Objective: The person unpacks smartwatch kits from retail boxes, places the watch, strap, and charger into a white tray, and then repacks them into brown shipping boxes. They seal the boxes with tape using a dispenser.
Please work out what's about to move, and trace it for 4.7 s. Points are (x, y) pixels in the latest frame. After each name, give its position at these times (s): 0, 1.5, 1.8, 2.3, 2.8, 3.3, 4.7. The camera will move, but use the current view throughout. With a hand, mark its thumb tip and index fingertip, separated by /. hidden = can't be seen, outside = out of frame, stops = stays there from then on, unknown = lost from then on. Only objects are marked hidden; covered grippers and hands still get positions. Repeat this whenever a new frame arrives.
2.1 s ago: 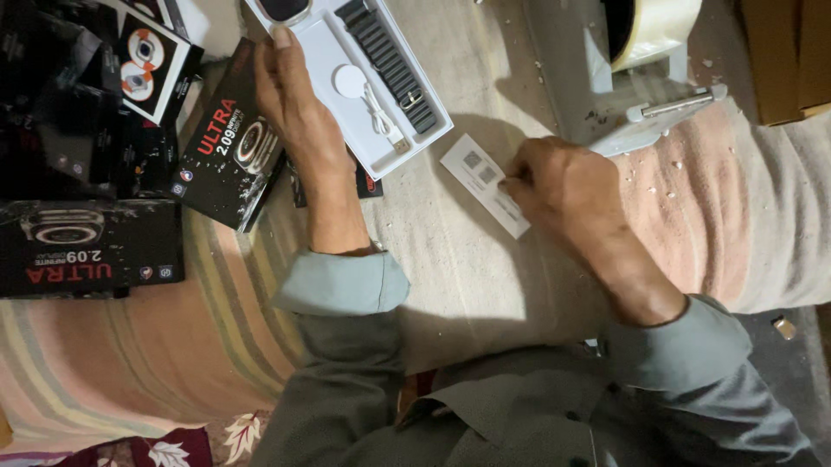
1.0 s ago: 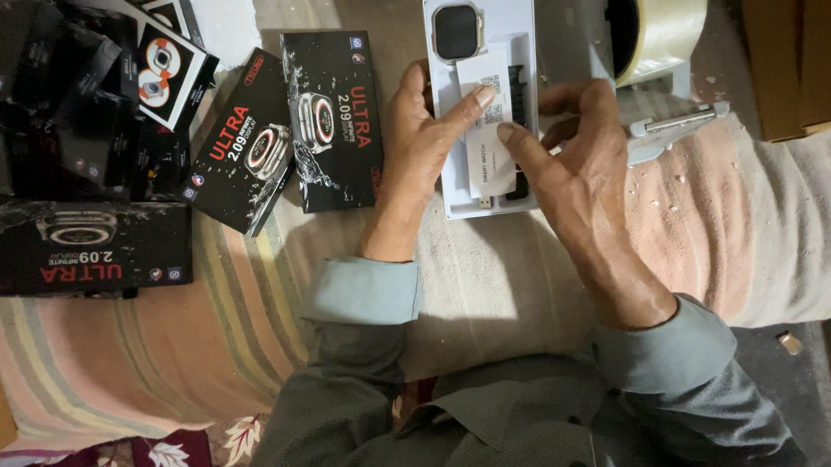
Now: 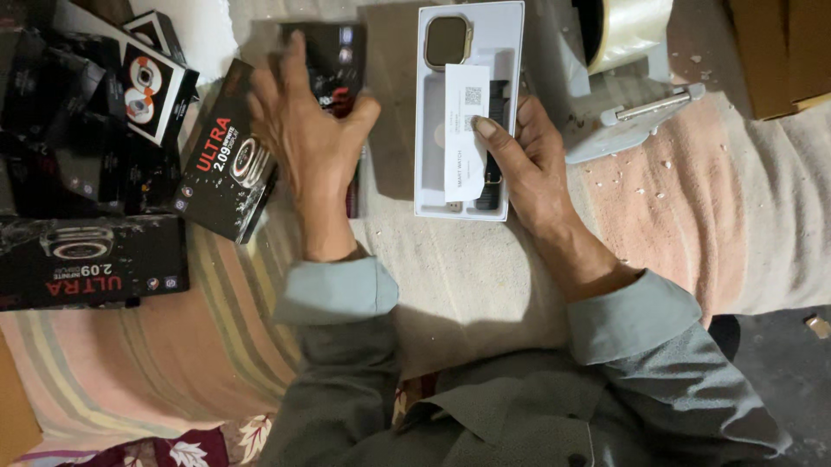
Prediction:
black ULTRA smartwatch box: (325, 114) (449, 123) (439, 102) (456, 112) stops
brown cardboard shipping box: hidden hidden hidden hidden hidden (504, 69) (406, 155)
left hand: (362, 103)/(295, 51) (487, 107)/(400, 39) (431, 72)/(357, 32) (440, 84)/(404, 45) (440, 60)/(438, 53) (406, 141)/(428, 63) (341, 159)/(351, 125)
right hand: (478, 116)/(482, 109) (461, 177)/(460, 162) (479, 147)/(469, 125) (489, 184)/(499, 152) outside (468, 197)/(569, 91) (469, 133)/(476, 146)

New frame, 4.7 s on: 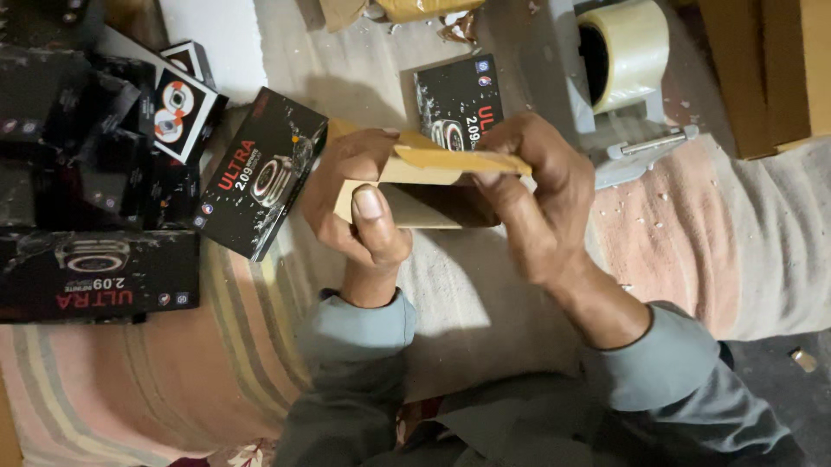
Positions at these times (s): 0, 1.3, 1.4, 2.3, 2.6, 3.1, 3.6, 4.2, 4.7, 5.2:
black ULTRA smartwatch box: (461, 117) (461, 117) (461, 117) (610, 177) (550, 175) (459, 125) (438, 136) hidden hidden hidden
brown cardboard shipping box: (428, 179) (393, 158) (382, 161) (437, 135) (452, 142) (452, 106) (438, 146) (439, 165) (452, 161) (436, 135)
left hand: (374, 181)/(380, 151) (307, 213)/(321, 160) (294, 213)/(312, 160) (366, 202)/(377, 134) (400, 201)/(396, 140) (426, 169)/(382, 94) (379, 170)/(384, 125) (396, 181)/(385, 117) (396, 153)/(401, 146) (506, 180)/(396, 96)
right hand: (486, 161)/(490, 172) (484, 151)/(516, 117) (469, 156)/(521, 117) (598, 185)/(657, 125) (521, 207)/(571, 147) (442, 154)/(470, 84) (472, 167)/(515, 123) (514, 150)/(525, 128) (510, 153)/(512, 144) (487, 158)/(501, 108)

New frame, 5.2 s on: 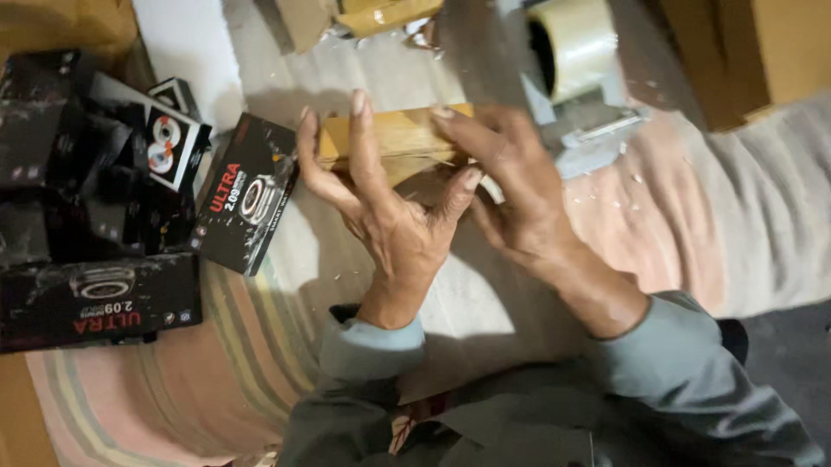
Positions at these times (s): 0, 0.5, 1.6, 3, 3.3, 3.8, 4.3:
brown cardboard shipping box: (396, 143) (477, 109) (429, 156) (401, 198) (396, 218) (397, 223) (397, 227)
strip of clear tape: hidden hidden (615, 103) (576, 246) (478, 226) (467, 225) (477, 235)
left hand: (468, 176)/(355, 113) (500, 168)/(500, 63) (545, 166)/(518, 100) (477, 246)/(484, 179) (473, 274)/(472, 195) (469, 275)/(464, 184) (466, 239)/(455, 152)
right hand: (452, 158)/(447, 112) (520, 221)/(540, 119) (651, 116)/(648, 141) (578, 244)/(584, 265) (485, 228)/(485, 225) (477, 214)/(496, 207) (473, 229)/(492, 211)

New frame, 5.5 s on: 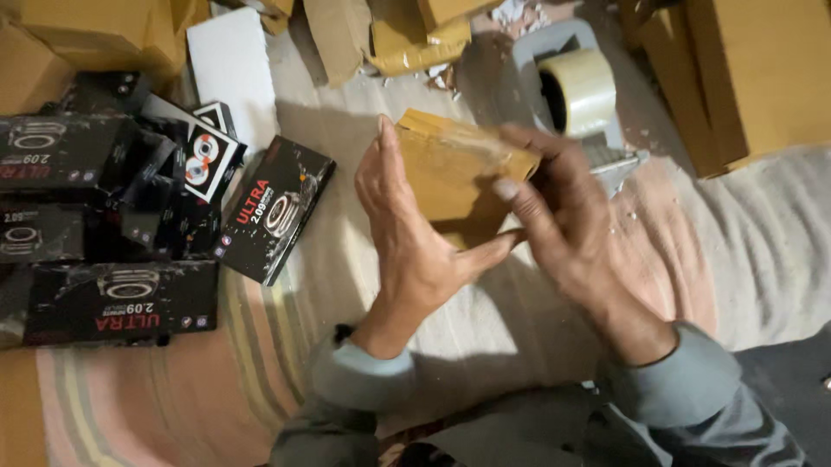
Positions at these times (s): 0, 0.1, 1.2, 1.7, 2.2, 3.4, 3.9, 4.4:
brown cardboard shipping box: (461, 175) (470, 175) (444, 202) (456, 213) (449, 207) (431, 165) (423, 160) hidden
strip of clear tape: (465, 150) (468, 148) (458, 202) (458, 210) (462, 211) (388, 102) (359, 103) hidden
left hand: (509, 230)/(387, 139) (497, 233)/(407, 123) (403, 187)/(394, 174) (427, 232)/(415, 189) (427, 231)/(419, 183) (373, 147)/(379, 123) (333, 150)/(344, 127) (378, 135)/(395, 134)
right hand: (497, 185)/(507, 136) (514, 173)/(519, 128) (438, 192)/(472, 168) (457, 214)/(474, 180) (461, 224)/(504, 148) (479, 215)/(501, 177) (502, 217)/(498, 192) unknown

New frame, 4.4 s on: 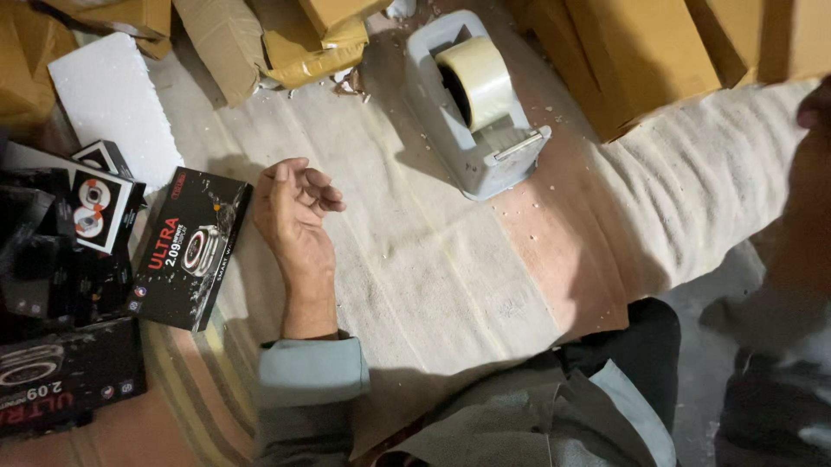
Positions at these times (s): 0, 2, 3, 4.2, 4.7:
black ULTRA smartwatch box with orange dot: (190, 249) (195, 257) (325, 204) (348, 210) (357, 210)
left hand: (280, 171)/(300, 166) (273, 226)/(203, 177) (345, 214)/(306, 164) (345, 202)/(356, 209) (354, 202)/(359, 212)

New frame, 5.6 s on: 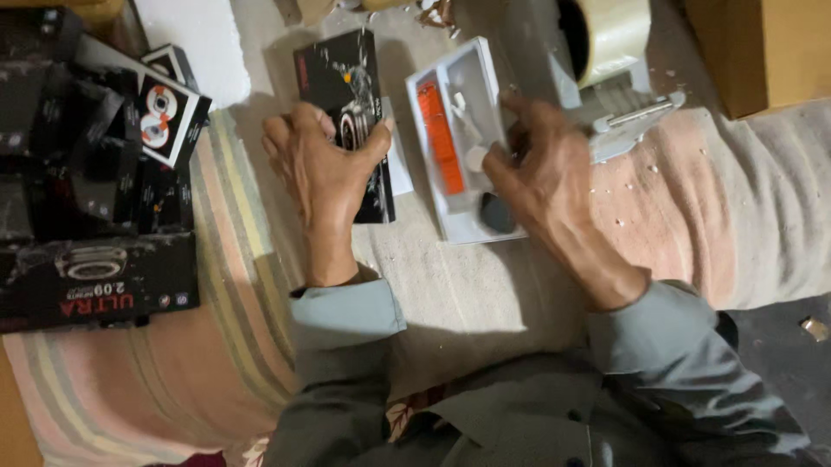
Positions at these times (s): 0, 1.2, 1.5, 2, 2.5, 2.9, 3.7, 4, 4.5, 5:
black ULTRA smartwatch box with orange dot: (345, 126) (303, 152) stops
white plastic tray: (465, 140) (460, 90) (451, 85) (415, 144) (376, 139) (393, 134) (395, 135) (402, 135) stops
silver smartwatch body: (497, 213) (499, 246) (499, 246) (499, 246) (496, 241) (515, 178) (518, 203) (557, 199) (543, 210) (532, 197)
orange watch strap: (440, 136) (470, 174) stops
white watch charger: (471, 140) hidden hidden hidden (456, 181) stops
left hand: (380, 125)/(328, 127) (403, 147)/(386, 127) (413, 133)/(423, 126) (392, 128)/(387, 97) (357, 111)/(358, 93) (374, 118)/(381, 117) (380, 124)/(386, 120) (387, 122)/(392, 120) stops
right hand: (500, 141)/(512, 97) (439, 136)/(418, 103) (492, 121)/(531, 45) (524, 187)/(524, 150) (479, 257)/(489, 213) (511, 194)/(526, 157) (521, 180)/(514, 181) (572, 165)/(523, 179) (570, 159)/(505, 180) (505, 189)/(524, 174)

